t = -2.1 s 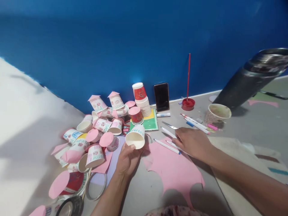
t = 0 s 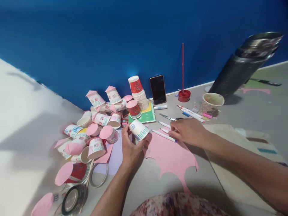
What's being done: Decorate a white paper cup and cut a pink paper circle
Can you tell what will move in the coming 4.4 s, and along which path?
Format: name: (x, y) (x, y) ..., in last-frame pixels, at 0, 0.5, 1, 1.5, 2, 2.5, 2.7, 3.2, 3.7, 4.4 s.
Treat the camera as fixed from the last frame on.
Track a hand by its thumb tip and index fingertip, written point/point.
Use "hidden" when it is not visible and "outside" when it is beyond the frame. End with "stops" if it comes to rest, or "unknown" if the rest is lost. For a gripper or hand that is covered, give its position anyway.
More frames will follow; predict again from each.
white paper cup with drawings: (139, 130) (140, 131) (140, 131) (138, 131) (132, 131) (135, 131) (138, 132) (152, 139) (153, 140) (147, 134)
white marker with blue end: (164, 136) (164, 136) (161, 130) (164, 124) (163, 123) (168, 113) (169, 112) (159, 126) (160, 126) (167, 126)
left hand: (145, 138)/(132, 124) (146, 139)/(132, 125) (144, 140)/(132, 124) (138, 140)/(133, 124) (121, 130)/(139, 128) (127, 136)/(142, 132) (138, 144)/(142, 133) (159, 159)/(149, 129) (154, 154)/(146, 127) (150, 146)/(141, 126)
right hand: (171, 133)/(175, 133) (166, 137)/(167, 136) (165, 132)/(169, 136) (165, 126)/(160, 119) (167, 134)/(159, 122) (173, 111)/(168, 111) (173, 111)/(168, 111) (160, 155)/(153, 126) (162, 149)/(154, 127) (173, 123)/(169, 125)

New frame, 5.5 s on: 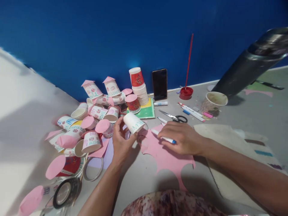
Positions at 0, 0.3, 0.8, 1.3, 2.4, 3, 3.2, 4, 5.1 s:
white paper cup with drawings: (134, 124) (134, 123) (138, 126) (145, 129) (147, 131) (148, 133) (148, 134) (145, 128) (155, 139)
white marker with blue end: (164, 137) (153, 159) stops
white marker with green end: (163, 121) (163, 121) (164, 121) (171, 128) (173, 134) (171, 137) (170, 137) (179, 117) (165, 126)
left hand: (139, 131)/(126, 118) (139, 131)/(126, 117) (141, 136)/(130, 119) (147, 140)/(138, 121) (149, 142)/(142, 122) (147, 144)/(144, 125) (148, 144)/(144, 125) (148, 140)/(137, 120) (152, 150)/(150, 124)
right hand: (162, 142)/(158, 141) (169, 133)/(164, 130) (173, 127)/(165, 119) (171, 130)/(166, 127) (168, 135)/(166, 136) (166, 137)/(164, 138) (166, 138)/(165, 140) (172, 116)/(168, 114) (160, 152)/(154, 123)

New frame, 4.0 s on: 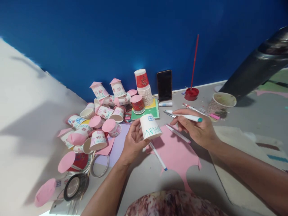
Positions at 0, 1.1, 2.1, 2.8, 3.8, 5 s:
white paper cup with drawings: (150, 127) (159, 138) (147, 127) (142, 125) (141, 121) (141, 121)
white marker with green end: (184, 116) (169, 126) (178, 121) (170, 133) (163, 134) (166, 142)
left hand: (152, 139)/(142, 120) (156, 150)/(154, 124) (147, 137)/(141, 120) (145, 135)/(135, 120) (143, 130)/(131, 119) (143, 128)/(130, 119)
right hand: (177, 116)/(173, 114) (165, 151)/(159, 123) (173, 125)/(167, 120) (167, 134)/(162, 132) (170, 142)/(164, 142) (185, 75)/(188, 71)

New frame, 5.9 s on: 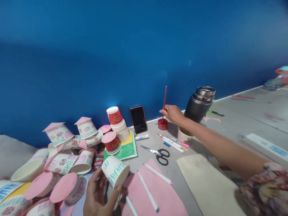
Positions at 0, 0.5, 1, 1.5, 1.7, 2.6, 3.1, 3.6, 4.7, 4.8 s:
white paper cup with drawings: (116, 172) (122, 167) (125, 182) (127, 188) (128, 187) (129, 187) stops
long red paintbrush: (164, 104) (178, 115) (163, 167) (169, 171) (168, 170) (167, 169) (167, 169) (169, 168) (168, 165) (168, 165)
left hand: (118, 178)/(103, 169) (121, 184)/(108, 167) (126, 202)/(115, 174) (129, 207)/(120, 176) (129, 207)/(120, 176) (131, 209)/(122, 177) (131, 208)/(121, 178) (132, 209)/(123, 178) stops
right hand: (160, 111)/(163, 114) (166, 111)/(170, 118) (153, 160)/(157, 158) (152, 164)/(157, 165) (152, 164)/(156, 165) (152, 164)/(155, 165) (153, 165)/(156, 165) (152, 163)/(156, 164) (151, 161)/(155, 163) (151, 161)/(155, 163)

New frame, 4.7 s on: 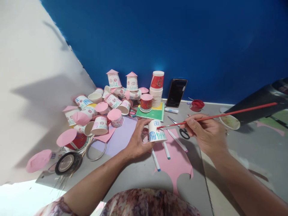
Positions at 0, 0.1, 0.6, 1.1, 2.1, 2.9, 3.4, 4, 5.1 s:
long red paintbrush: (217, 116) (218, 116) (218, 115) (219, 116) (219, 114) (226, 112) (223, 113) (223, 113) (225, 112)
right hand: (186, 118)/(186, 122) (187, 118)/(186, 122) (188, 117)/(187, 122) (187, 119)/(186, 124) (189, 117)/(187, 122) (195, 115)/(193, 119) (192, 116)/(190, 120) (193, 116)/(191, 121) (195, 114)/(192, 120)

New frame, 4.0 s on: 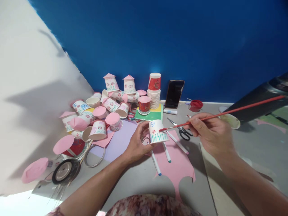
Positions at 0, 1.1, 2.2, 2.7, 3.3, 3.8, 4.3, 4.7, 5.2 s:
long red paintbrush: (221, 113) (223, 112) (226, 112) (224, 112) (226, 112) (226, 114) (186, 143) (180, 144) (222, 130)
left hand: (157, 145)/(151, 124) (157, 145)/(153, 124) (156, 146)/(152, 124) (157, 145)/(152, 124) (157, 145)/(152, 124) (158, 145)/(152, 124) (161, 149)/(152, 123) (158, 149)/(154, 121) (155, 145)/(152, 122)
right hand: (191, 118)/(190, 123) (193, 115)/(191, 121) (195, 115)/(193, 120) (193, 115)/(191, 121) (194, 115)/(192, 121) (196, 115)/(192, 119) (167, 152)/(167, 119) (164, 151)/(163, 124) (196, 128)/(186, 129)

